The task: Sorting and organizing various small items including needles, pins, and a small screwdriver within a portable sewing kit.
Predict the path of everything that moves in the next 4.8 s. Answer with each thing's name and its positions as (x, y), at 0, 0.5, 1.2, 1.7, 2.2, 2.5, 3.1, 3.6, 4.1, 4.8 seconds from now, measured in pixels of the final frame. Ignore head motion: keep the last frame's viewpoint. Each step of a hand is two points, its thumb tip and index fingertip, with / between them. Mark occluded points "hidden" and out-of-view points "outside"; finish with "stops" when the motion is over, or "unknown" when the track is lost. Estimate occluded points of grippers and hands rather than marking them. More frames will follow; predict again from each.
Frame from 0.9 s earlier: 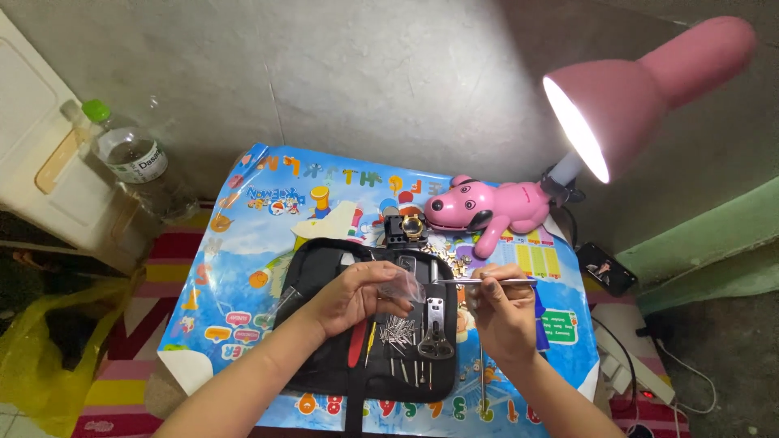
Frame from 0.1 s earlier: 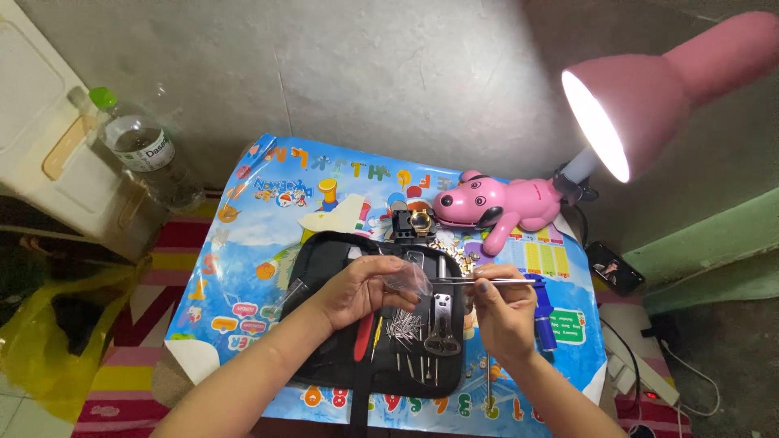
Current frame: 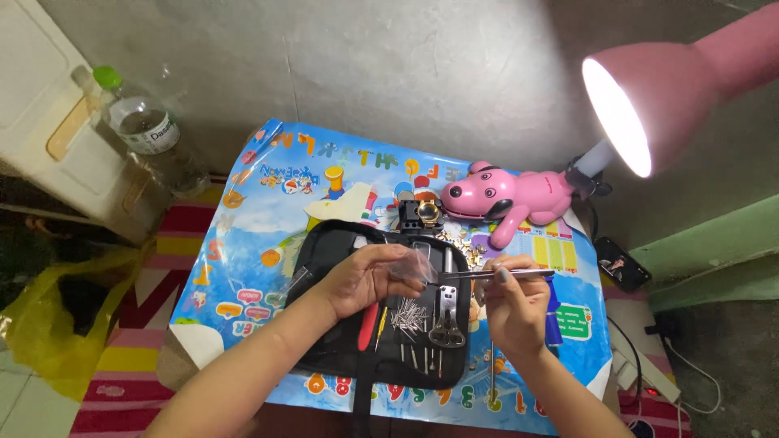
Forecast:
small clear plastic bag: (411, 268) (405, 248) (408, 251) (410, 254) (413, 256) (412, 255) (408, 252) (409, 251) (411, 259) (415, 266)
metal tweezers: (497, 274) (441, 319) (440, 314) (449, 311) (440, 306) (436, 301) (461, 305) (455, 308) (495, 265) (491, 272)
left hand: (399, 249)/(417, 255) (381, 235)/(404, 239) (384, 235)/(403, 238) (388, 236)/(406, 239) (389, 238)/(406, 240) (391, 237)/(401, 241) (390, 236)/(400, 240) (389, 236)/(401, 240) (403, 253)/(420, 253) (405, 267)/(424, 259)
right hand: (502, 269)/(500, 270) (420, 328)/(419, 319) (420, 326)/(420, 321) (430, 323)/(429, 317) (421, 317)/(417, 311) (420, 310)/(415, 308) (436, 311)/(433, 312) (430, 315)/(429, 316) (486, 264)/(483, 267) (480, 275)/(481, 269)

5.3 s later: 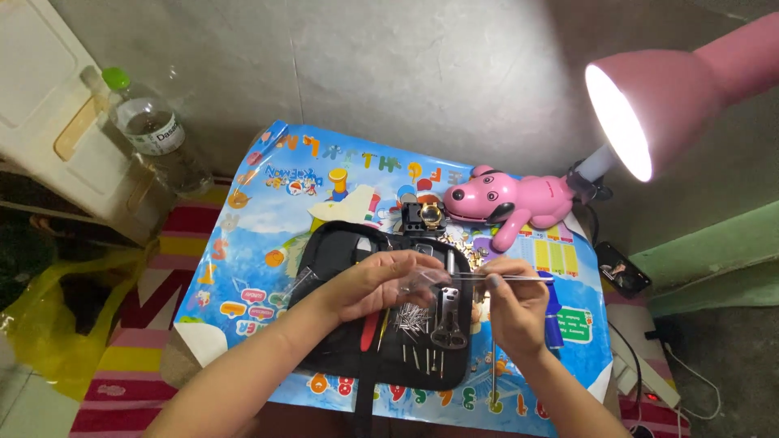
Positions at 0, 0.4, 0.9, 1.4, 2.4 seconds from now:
small clear plastic bag: (421, 282) (403, 261) (426, 293) (421, 285) (421, 285)
metal tweezers: (499, 277) (459, 288) (483, 288) (474, 294) hidden
left hand: (411, 257)/(437, 263) (392, 231)/(420, 232) (433, 316)/(445, 286) (353, 222)/(353, 215) unknown
right hand: (490, 272)/(487, 272) (440, 291)/(446, 287) (460, 287)/(467, 283) (452, 285)/(460, 283) (475, 372)/(450, 355)

